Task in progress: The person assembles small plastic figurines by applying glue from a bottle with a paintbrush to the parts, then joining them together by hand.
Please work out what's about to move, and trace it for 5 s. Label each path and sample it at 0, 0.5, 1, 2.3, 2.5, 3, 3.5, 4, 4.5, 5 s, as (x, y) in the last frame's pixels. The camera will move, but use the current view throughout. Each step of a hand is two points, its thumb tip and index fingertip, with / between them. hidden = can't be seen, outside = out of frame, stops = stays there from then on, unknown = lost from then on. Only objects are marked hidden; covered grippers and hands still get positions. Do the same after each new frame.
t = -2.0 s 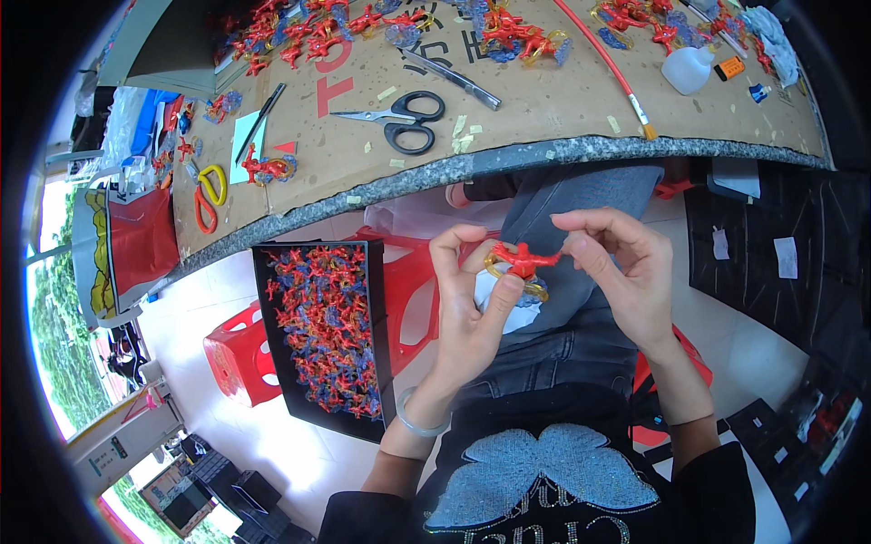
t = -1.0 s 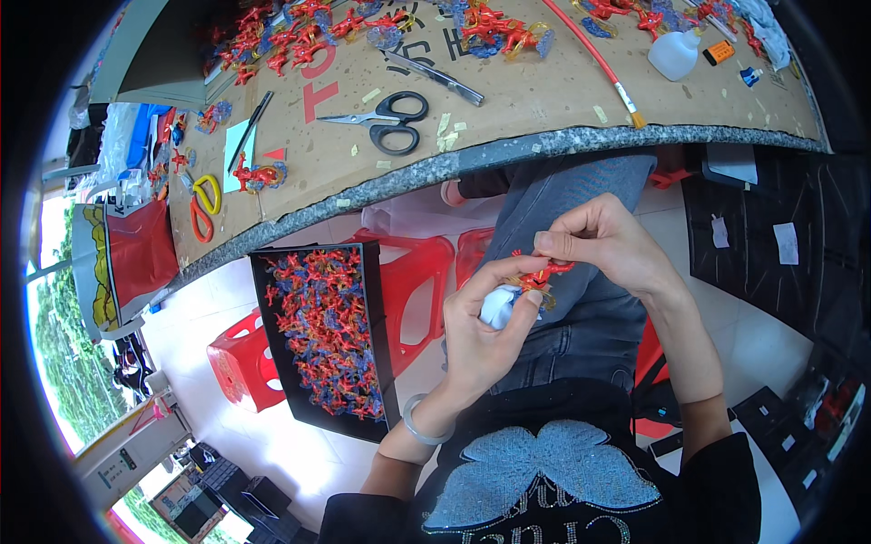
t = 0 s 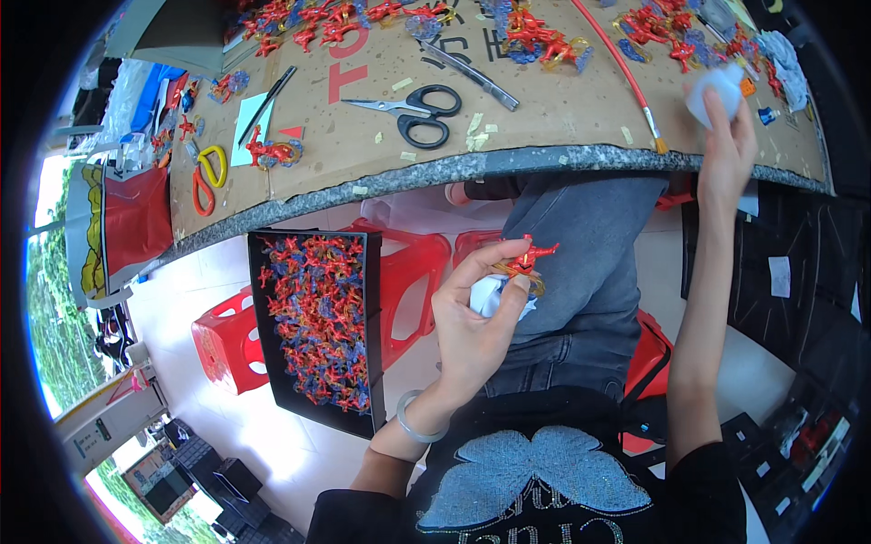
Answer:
white plastic glue bottle: (714, 95) (623, 298) (622, 295) (599, 332) (594, 335) (589, 339) (615, 316) (644, 308) (633, 304) (626, 308)
crumpled white tissue: (495, 298) (485, 299) (484, 302) (484, 305) (484, 305) (479, 304) (486, 303) (489, 306) (496, 308) (484, 307)
right hand: (711, 94)/(714, 76) (618, 308)/(615, 281) (607, 306)/(612, 279) (572, 339)/(606, 295) (566, 341)/(602, 294) (561, 343)/(596, 295) (588, 330)/(612, 281) (610, 320)/(631, 275) (608, 318)/(624, 274) (598, 321)/(617, 275)

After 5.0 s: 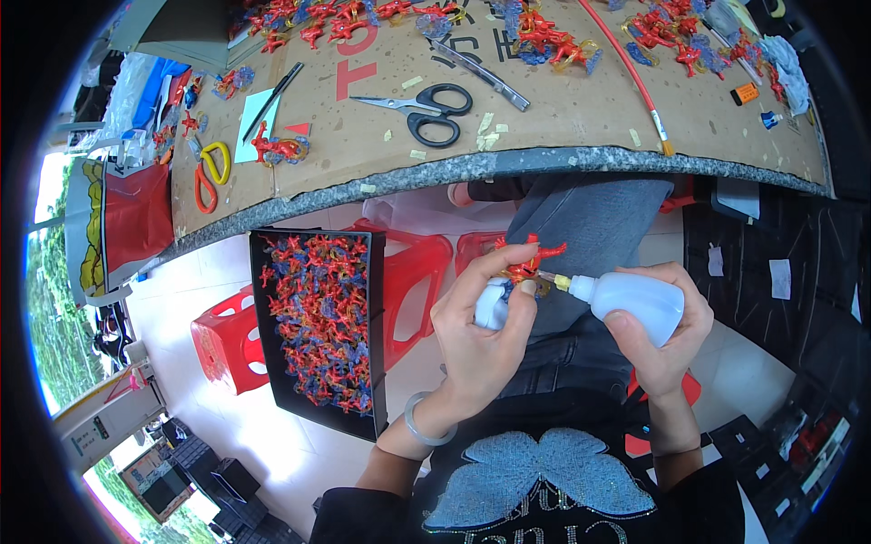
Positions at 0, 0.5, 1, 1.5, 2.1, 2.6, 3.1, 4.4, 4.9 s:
red figurine on yellow-blue toy bike: (528, 265) (528, 265) (531, 268) (540, 270) (559, 296) (552, 293) stops
white plastic glue bottle: (636, 305) (634, 304) (725, 148) (706, 88) stops
crumpled white tissue: (493, 306) (494, 307) (497, 302) (504, 301) (526, 318) (519, 310) (524, 326) (520, 318) (522, 317)
left hand: (525, 284)/(524, 250) (527, 284)/(526, 251) (527, 286)/(528, 249) (536, 289)/(497, 235) (549, 316)/(537, 253) stops
right hand: (606, 319)/(624, 274) (605, 318)/(625, 274) (719, 150)/(721, 122) (736, 138)/(753, 122) (585, 302)/(581, 289) (580, 299)/(578, 287) (578, 308)/(578, 303) stops

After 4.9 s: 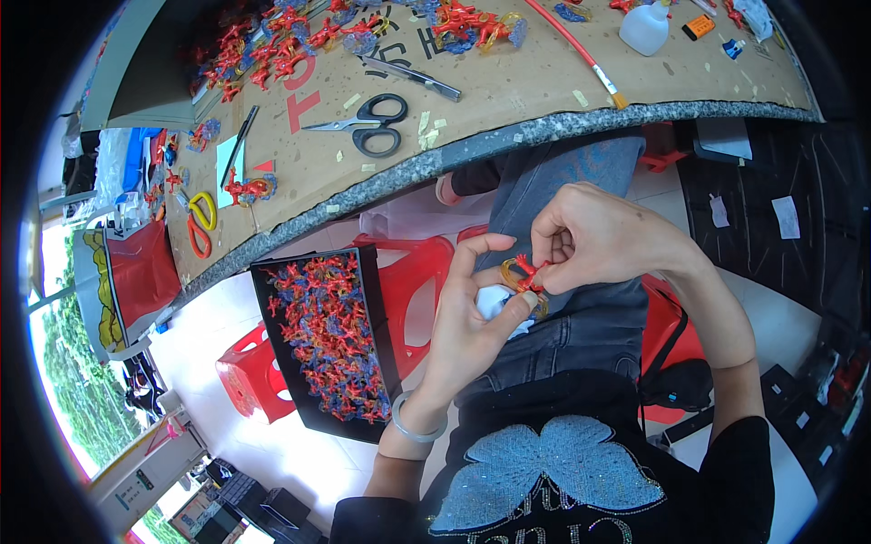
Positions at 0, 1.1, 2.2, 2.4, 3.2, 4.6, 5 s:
red figurine on yellow-blue toy bike: (525, 282) (518, 267) (511, 260) (513, 260) (475, 261) (278, 172) (278, 172)
crumpled white tissue: (498, 305) (497, 325) (486, 296) (487, 299) (465, 301) (436, 308) (459, 299)
left hand: (531, 301)/(506, 243) (508, 280)/(515, 232) (508, 280)/(502, 256) (509, 279)/(503, 254) (484, 281)/(480, 259) (417, 273)/(425, 251) (451, 271)/(460, 249)
right hand: (551, 283)/(554, 276) (538, 250)/(515, 229) (522, 245)/(521, 237) (519, 242)/(518, 236) (489, 235)/(492, 236) (301, 40)/(314, 31) outside

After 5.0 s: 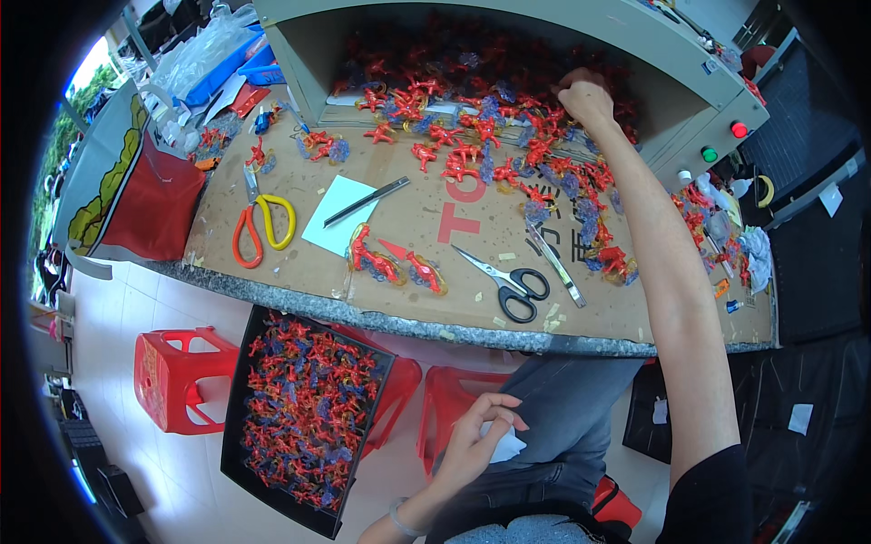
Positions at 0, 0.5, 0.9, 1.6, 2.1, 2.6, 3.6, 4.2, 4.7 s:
red figurine on yellow-blue toy bike: hidden (610, 77) (555, 364) (565, 433) (568, 433) (568, 438) (553, 421) (553, 428) (553, 430)
white plastic glue bottle: (697, 298) (697, 298) (697, 298) (697, 298) (697, 298) (697, 298) (640, 428) (629, 432) (627, 437)
crumpled white tissue: (504, 442) (504, 437) (520, 419) (544, 459) (551, 466) (547, 465) (527, 448) (525, 454) (526, 456)
left hand: (507, 420)/(515, 405) (510, 413)/(515, 398) (544, 411)/(531, 361) (565, 445)/(570, 432) (566, 442)/(565, 422) (563, 449)/(568, 426) (549, 431)/(554, 407) (548, 438)/(558, 416) (548, 438)/(557, 417)
right hand: (553, 87)/(565, 84) (595, 82)/(598, 81) (570, 388)/(581, 381) (581, 418)/(575, 418) (584, 415)/(578, 427) (626, 388)/(619, 385) (648, 441)/(637, 399) (617, 444)/(614, 417) (609, 448)/(616, 420)

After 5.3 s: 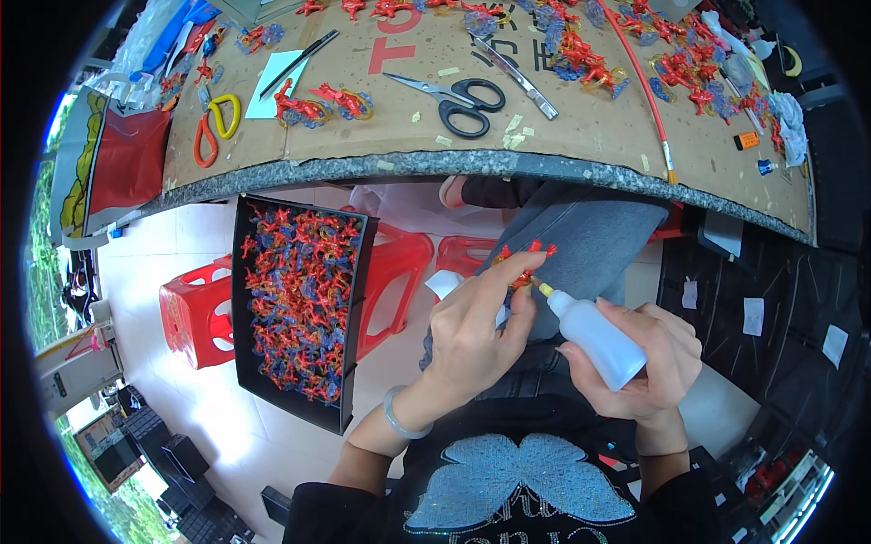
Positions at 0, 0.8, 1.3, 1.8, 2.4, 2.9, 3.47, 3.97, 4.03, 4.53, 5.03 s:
red figurine on yellow-blue toy bike: (524, 271) (523, 270) (521, 271) (526, 271) (525, 271) (514, 265) (534, 272) (560, 296) (558, 297) (547, 285) (545, 283)
white plastic glue bottle: (600, 341) (599, 340) (630, 334) (635, 318) (631, 323) (693, 248) (721, 136) stops
crumpled white tissue: (449, 287) (448, 286) (485, 308) (501, 318) (489, 309) (493, 326) (508, 312) (529, 322) (526, 323) (514, 309) (509, 307)
left hand: (521, 287)/(530, 252) (519, 287)/(530, 250) (517, 285)/(522, 249) (516, 286)/(517, 245) (517, 290)/(518, 252) (504, 280)/(513, 238) (528, 290)/(498, 245) (555, 314)/(544, 260) (552, 315)/(541, 261) (535, 303)/(531, 252) (532, 299)/(525, 254)
right hand: (571, 344)/(607, 300) (571, 347)/(605, 303) (593, 343)/(630, 297) (606, 329)/(630, 286) (598, 334)/(626, 289) (701, 269)/(690, 217) (725, 147)/(743, 138) (581, 303)/(575, 285) (579, 304)/(573, 286) (571, 296)/(571, 280) (570, 295)/(571, 280)

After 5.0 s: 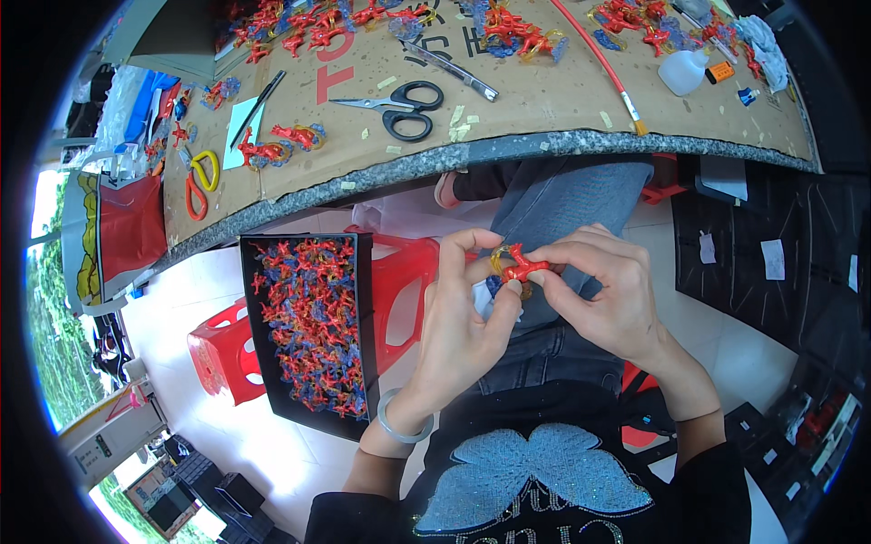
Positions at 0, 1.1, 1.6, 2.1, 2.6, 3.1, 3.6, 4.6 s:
red figurine on yellow-blue toy bike: (517, 268) (509, 262) (505, 261) (507, 249) (512, 246) (514, 257) (516, 253) (511, 249)
crumpled white tissue: (486, 298) (479, 294) (477, 295) (485, 285) (492, 276) (506, 308) (510, 304) (500, 288)
left hand: (509, 286)/(491, 243) (504, 278)/(480, 239) (499, 281)/(479, 237) (505, 269)/(478, 225) (509, 263)/(486, 220) (516, 264)/(500, 235) (518, 263)/(500, 234) (512, 267)/(495, 230)
right hand: (544, 275)/(542, 260) (539, 271)/(538, 253) (536, 271)/(533, 253) (540, 260)/(535, 242) (543, 255)/(536, 237) (537, 252)/(537, 242) (541, 251)/(543, 243) (540, 249)/(535, 234)

